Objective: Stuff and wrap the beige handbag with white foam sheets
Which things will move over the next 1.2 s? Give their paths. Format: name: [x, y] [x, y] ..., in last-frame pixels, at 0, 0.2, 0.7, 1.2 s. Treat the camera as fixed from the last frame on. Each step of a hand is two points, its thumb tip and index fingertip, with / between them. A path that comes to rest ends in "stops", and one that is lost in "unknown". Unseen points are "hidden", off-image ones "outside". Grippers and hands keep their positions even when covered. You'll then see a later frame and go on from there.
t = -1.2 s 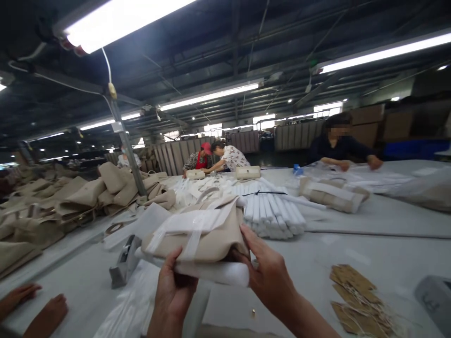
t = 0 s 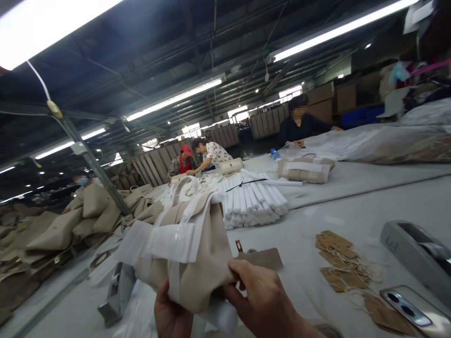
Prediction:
beige handbag wrapped with taped foam strips: [185, 258] [188, 259] [186, 265] [195, 263]
left hand: [169, 279]/[177, 265] [174, 284]/[178, 266] [176, 294]/[178, 279] [182, 294]/[187, 279]
right hand: [226, 278]/[230, 281] [235, 277]/[234, 285] [229, 307]/[237, 296] [240, 304]/[248, 299]

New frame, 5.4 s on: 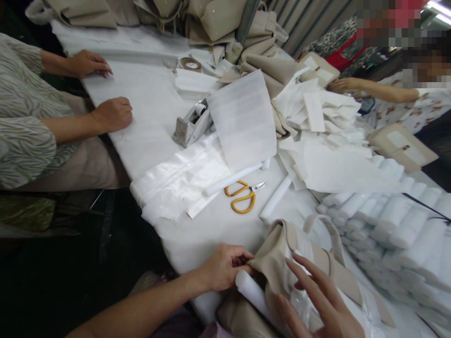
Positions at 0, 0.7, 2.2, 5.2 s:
beige handbag wrapped with taped foam strips: [314, 280] [301, 264] [292, 249] [313, 274]
left hand: [253, 272]/[254, 265] [247, 261]/[248, 267] [238, 253]/[238, 258] [237, 293]/[256, 246]

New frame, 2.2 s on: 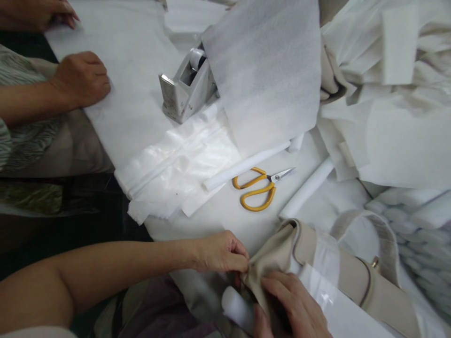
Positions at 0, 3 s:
beige handbag wrapped with taped foam strips: [331, 286] outside
left hand: [244, 269]/[244, 277] [236, 335]/[270, 271]
right hand: [261, 301]/[260, 281] outside/[293, 322]

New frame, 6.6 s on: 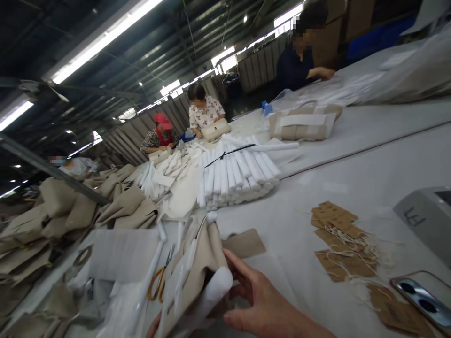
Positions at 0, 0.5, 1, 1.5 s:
beige handbag wrapped with taped foam strips: [194, 280] [190, 286] [206, 286] [212, 286]
right hand: [230, 321]/[221, 247] [231, 336]/[211, 264] [232, 321]/[224, 293] [259, 313]/[249, 286]

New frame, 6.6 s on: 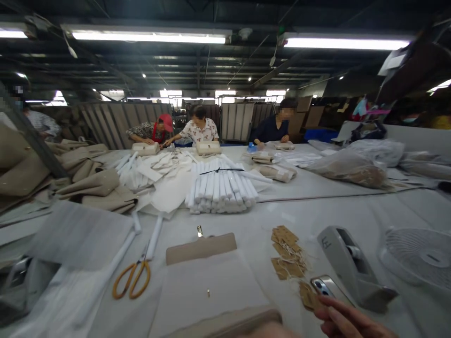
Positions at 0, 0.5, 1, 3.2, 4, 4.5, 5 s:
beige handbag with gold clasp: [210, 293] [210, 293] [210, 293] [201, 291] [203, 289] [202, 285] [202, 271]
white foam sheet: [209, 287] [209, 287] [209, 287] [209, 287] [207, 273] [206, 277] [207, 288]

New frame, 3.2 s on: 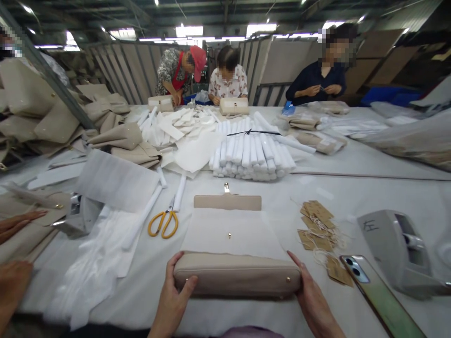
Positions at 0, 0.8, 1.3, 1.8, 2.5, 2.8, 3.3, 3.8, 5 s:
beige handbag with gold clasp: [233, 251] [236, 251] [234, 246] [231, 232] [230, 227] [230, 225] [230, 219] [230, 215] [230, 208]
white foam sheet: [230, 233] [234, 234] [232, 237] [231, 246] [231, 251] [232, 252] [233, 247] [236, 243] [234, 238]
left hand: [192, 273]/[180, 254] [231, 249]/[232, 233] [225, 235]/[227, 223] [224, 237]/[224, 218] [226, 234]/[220, 228] [225, 236]/[220, 230] [223, 237]/[223, 230] [220, 231]/[222, 231] [216, 218]/[220, 223]
right hand: [302, 263]/[289, 251] [252, 245]/[245, 245] [247, 225]/[241, 220] [239, 230]/[235, 219] [235, 229]/[239, 226] [236, 229]/[235, 217] [247, 221]/[247, 224] [246, 214]/[247, 218] [251, 221]/[248, 224]

